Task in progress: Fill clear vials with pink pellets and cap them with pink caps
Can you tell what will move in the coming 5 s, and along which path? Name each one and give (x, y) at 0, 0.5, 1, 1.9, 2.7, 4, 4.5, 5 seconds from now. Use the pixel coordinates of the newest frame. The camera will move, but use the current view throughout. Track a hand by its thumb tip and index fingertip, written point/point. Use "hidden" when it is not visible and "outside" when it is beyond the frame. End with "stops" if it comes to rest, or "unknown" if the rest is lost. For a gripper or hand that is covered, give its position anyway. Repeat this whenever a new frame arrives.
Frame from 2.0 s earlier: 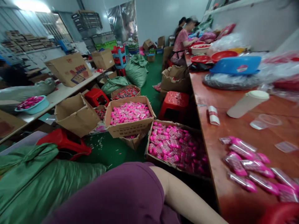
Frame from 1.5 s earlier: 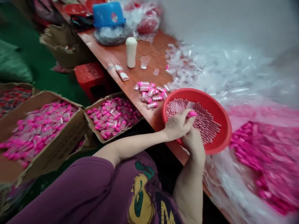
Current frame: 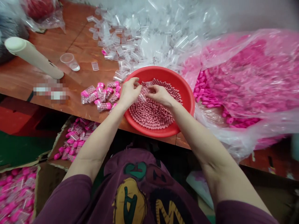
clear plastic vial: (144, 92) (160, 95) (160, 100) (159, 110) (156, 113) (159, 109) (160, 112) (158, 110)
left hand: (141, 87)/(142, 82) (161, 99)/(160, 98) (166, 116)/(166, 116) (160, 108)/(165, 102) (159, 113)/(166, 108) (158, 116)/(164, 103) (159, 118)/(165, 110) (165, 108)/(164, 106)
right hand: (145, 95)/(145, 90) (165, 103)/(166, 96) (227, 114)/(220, 112) (216, 107)/(218, 102) (166, 109)/(163, 103) (171, 104)/(166, 100) (168, 108)/(163, 104) (166, 105)/(161, 102)

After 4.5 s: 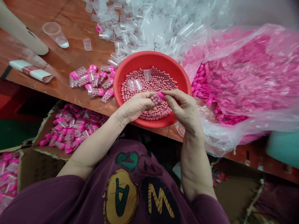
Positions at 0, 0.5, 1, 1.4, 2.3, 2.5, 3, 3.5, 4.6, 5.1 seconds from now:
clear plastic vial: (156, 100) (154, 98) (152, 98) (152, 98) (151, 100) (112, 73) hidden hidden hidden hidden
pink plastic cap: (161, 96) (158, 92) (156, 93) (157, 94) (152, 94) (118, 69) hidden hidden hidden hidden
clear plastic vial: (148, 74) (148, 74) (148, 74) (148, 74) (148, 74) (148, 74) (147, 73) (158, 91) (169, 97) (158, 99)
left hand: (155, 106)/(162, 98) (162, 96)/(161, 94) (161, 95)/(160, 96) (162, 94)/(159, 95) (160, 96)/(158, 93) (122, 72)/(119, 67) (138, 76)/(139, 68) (156, 95)/(158, 88) (174, 95)/(174, 95) (160, 95)/(161, 96)
right hand: (165, 96)/(160, 92) (163, 93)/(158, 89) (159, 95)/(154, 94) (162, 98)/(164, 82) (146, 103)/(149, 89) (145, 96)/(150, 75) (146, 78)/(148, 66) (163, 98)/(166, 82) (209, 91)/(210, 89) (167, 96)/(165, 91)

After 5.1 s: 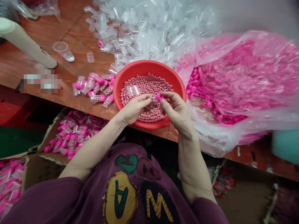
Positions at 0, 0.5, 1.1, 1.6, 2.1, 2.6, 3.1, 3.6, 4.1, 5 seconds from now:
clear plastic vial: (153, 101) (153, 103) (152, 102) (152, 100) (147, 99) (144, 97) (147, 100) (147, 99) (146, 100) hidden
pink plastic cap: (159, 97) (158, 99) (157, 97) (160, 94) (151, 94) (149, 94) (150, 94) (148, 93) (148, 94) hidden
clear plastic vial: (136, 90) (136, 90) (136, 90) (136, 90) (136, 90) (136, 90) (136, 90) (136, 90) (136, 90) (140, 84)
left hand: (155, 98)/(156, 99) (154, 98)/(156, 98) (153, 99)/(157, 99) (153, 99)/(156, 97) (154, 96)/(154, 97) (153, 94)/(152, 94) (155, 96)/(153, 94) (156, 95)/(153, 95) (152, 95)/(152, 95) (132, 85)/(132, 76)
right hand: (160, 99)/(160, 94) (159, 103)/(155, 98) (158, 99)/(156, 95) (162, 95)/(159, 91) (154, 95)/(149, 92) (157, 100)/(161, 86) (148, 107)/(150, 87) (146, 104)/(150, 87) (144, 104)/(147, 90) (139, 91)/(140, 79)

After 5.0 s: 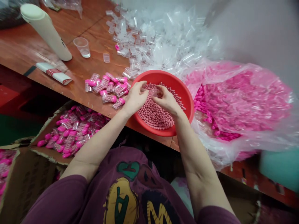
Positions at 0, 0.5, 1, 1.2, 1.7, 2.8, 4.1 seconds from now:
clear plastic vial: (152, 91) (163, 104) (173, 116) (175, 110) (164, 106) (161, 108) (160, 106)
pink plastic cap: hidden hidden hidden hidden (212, 109) (169, 103) (167, 101)
left hand: (149, 91)/(150, 84) (156, 105)/(156, 105) (174, 121)/(176, 120) (181, 116)/(180, 114) (168, 105)/(170, 104) (168, 106)/(167, 107) (168, 105)/(168, 104)
right hand: (152, 98)/(154, 86) (186, 111)/(186, 105) (203, 114)/(200, 112) (195, 106)/(195, 104) (206, 107)/(204, 101) (171, 109)/(169, 101) (169, 104)/(167, 101)

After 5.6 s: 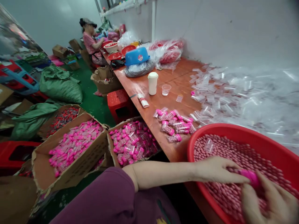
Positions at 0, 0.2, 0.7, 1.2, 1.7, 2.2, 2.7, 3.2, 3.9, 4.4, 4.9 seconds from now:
clear plastic vial: (236, 172) (231, 173) (234, 181) hidden hidden hidden hidden hidden hidden hidden hidden
pink plastic cap: (250, 178) (238, 171) (241, 177) hidden hidden hidden hidden hidden hidden hidden hidden
clear plastic vial: (209, 146) (209, 146) (209, 146) (209, 146) (231, 161) (252, 188) (280, 223) (246, 189) (245, 189) (234, 190) (230, 188)
pink plastic cap: hidden hidden hidden hidden hidden hidden hidden outside (287, 199) (248, 177) (241, 175)
left hand: (260, 192)/(242, 179) (249, 180)/(240, 179) (257, 191)/(244, 189) (197, 121)/(199, 113) (225, 165)/(233, 162) (215, 155)/(216, 158) outside (255, 200)/(258, 187) (254, 185)/(270, 192) (254, 185)/(248, 195) (256, 185)/(244, 196)
right hand: (237, 179)/(245, 164) (215, 177)/(238, 165) (221, 179)/(242, 169) (211, 155)/(215, 150) (223, 166)/(234, 152) outside/(276, 210) outside outside (285, 202)/(289, 199) (257, 195)/(247, 185) (245, 189)/(244, 186)

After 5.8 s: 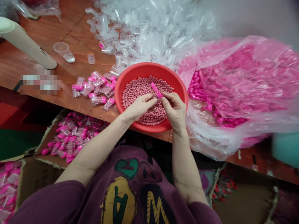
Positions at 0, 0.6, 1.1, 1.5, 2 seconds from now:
clear plastic vial: (154, 101) (153, 101) (160, 111) (152, 101) (157, 103)
pink plastic cap: (157, 91) (155, 92) (165, 105) (157, 93) (161, 96)
left hand: (160, 99)/(162, 99) (157, 98)/(158, 101) (170, 110)/(163, 113) (157, 94)/(156, 98) (164, 96)/(161, 100)
right hand: (161, 97)/(159, 93) (158, 98)/(154, 96) (176, 94)/(163, 91) (145, 107)/(157, 87) (153, 108)/(161, 92)

